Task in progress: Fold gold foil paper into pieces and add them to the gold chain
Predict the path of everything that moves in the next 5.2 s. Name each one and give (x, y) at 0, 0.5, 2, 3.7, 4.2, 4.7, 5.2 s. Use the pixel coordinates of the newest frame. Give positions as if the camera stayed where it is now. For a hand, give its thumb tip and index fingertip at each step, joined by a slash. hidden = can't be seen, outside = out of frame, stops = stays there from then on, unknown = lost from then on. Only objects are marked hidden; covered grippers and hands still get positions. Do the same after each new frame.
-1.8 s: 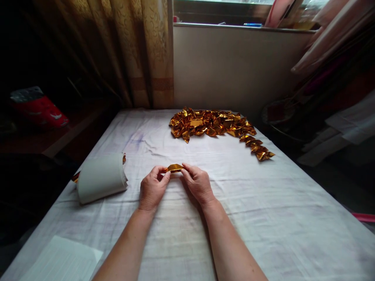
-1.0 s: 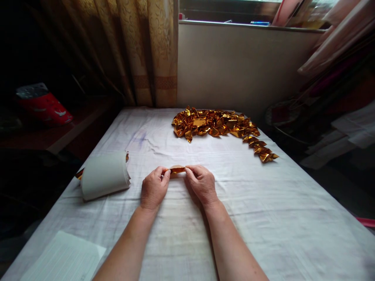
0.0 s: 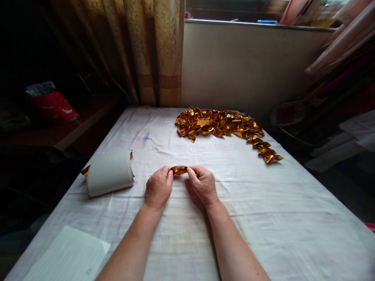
small folded gold foil piece: (179, 170) (179, 171) (185, 168) hidden (285, 173) (283, 170) (286, 169)
right hand: (190, 169)/(186, 172) (187, 171)/(183, 174) (195, 167)/(193, 168) unknown

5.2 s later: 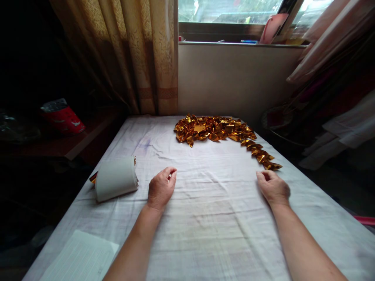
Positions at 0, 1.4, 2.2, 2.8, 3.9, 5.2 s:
left hand: (173, 172)/(175, 171) (140, 169)/(131, 155) (137, 170)/(130, 153) (176, 179)/(178, 162) (175, 186)/(175, 184) (185, 193)/(179, 180)
right hand: (258, 173)/(259, 175) (219, 166)/(217, 168) (218, 166)/(217, 169) (219, 166)/(217, 168) (218, 166)/(217, 169) (200, 207)/(197, 193)

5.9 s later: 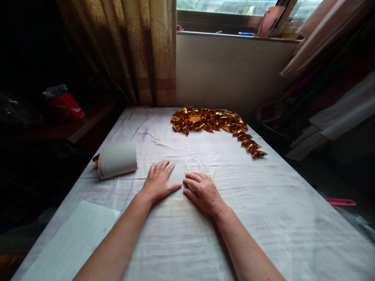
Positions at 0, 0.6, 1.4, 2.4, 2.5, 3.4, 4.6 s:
gold foil sheet with white back: (175, 177) (177, 179) (176, 178) (171, 185) (171, 183) (172, 180) (173, 177)
left hand: (179, 184)/(174, 165) (176, 178)/(173, 164) (176, 178)/(172, 164) (171, 175)/(174, 176) (167, 174)/(171, 170) (168, 178)/(166, 171) (167, 169)/(165, 167)
right hand: (186, 189)/(183, 181) (195, 188)/(187, 176) (185, 192)/(184, 180) (185, 190)/(181, 193) (184, 185)/(181, 188) (181, 175)/(180, 171) (182, 170)/(183, 174)

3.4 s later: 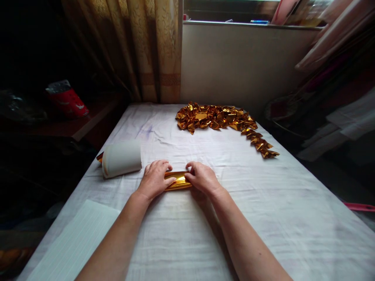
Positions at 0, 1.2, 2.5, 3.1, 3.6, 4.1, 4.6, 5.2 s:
left hand: (173, 178)/(171, 171) (173, 170)/(171, 167) (170, 172)/(170, 172) (177, 179)/(171, 175) (178, 182)/(172, 175) (176, 186)/(172, 176) (183, 184)/(171, 175) (168, 187)/(171, 175)
right hand: (187, 175)/(186, 171) (189, 171)/(189, 175) (188, 171)/(187, 173) (188, 173)/(185, 175) (183, 181)/(186, 176) (185, 185)/(185, 177) (187, 185)/(185, 177) (188, 186)/(185, 177)

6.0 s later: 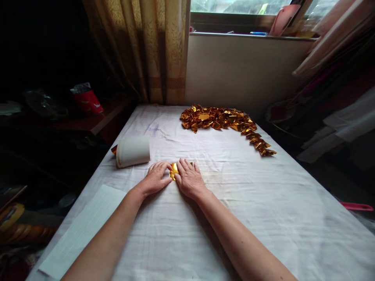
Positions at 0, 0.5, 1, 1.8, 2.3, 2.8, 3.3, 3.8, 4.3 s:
gold foil sheet with white back: (176, 172) (180, 172) (184, 171) (176, 177) (181, 176) stops
left hand: (169, 178)/(171, 172) (175, 175)/(175, 174) (182, 172)/(181, 161) (176, 182)/(171, 167) (177, 186)/(174, 170) (179, 183)/(179, 183) (179, 184)/(178, 183) (182, 188)/(187, 188) (168, 187)/(173, 188)
right hand: (175, 175)/(176, 163) (188, 175)/(188, 163) (187, 174)/(188, 163) (179, 184)/(179, 172) (189, 188)/(191, 172) (188, 187)/(186, 179) (189, 190)/(187, 186) (193, 188)/(190, 186) (194, 187)/(191, 186)

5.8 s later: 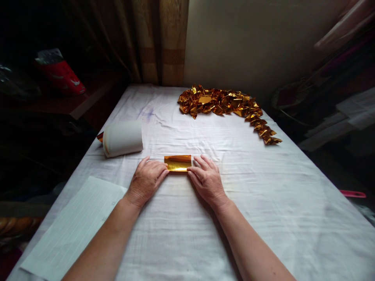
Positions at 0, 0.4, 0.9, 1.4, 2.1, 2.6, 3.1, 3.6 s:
left hand: (168, 171)/(168, 171) (166, 167)/(165, 171) (167, 167)/(164, 172) (167, 166)/(164, 172) (166, 167)/(164, 172) (165, 168)/(164, 170) (169, 170)/(175, 170) (167, 169)/(174, 170)

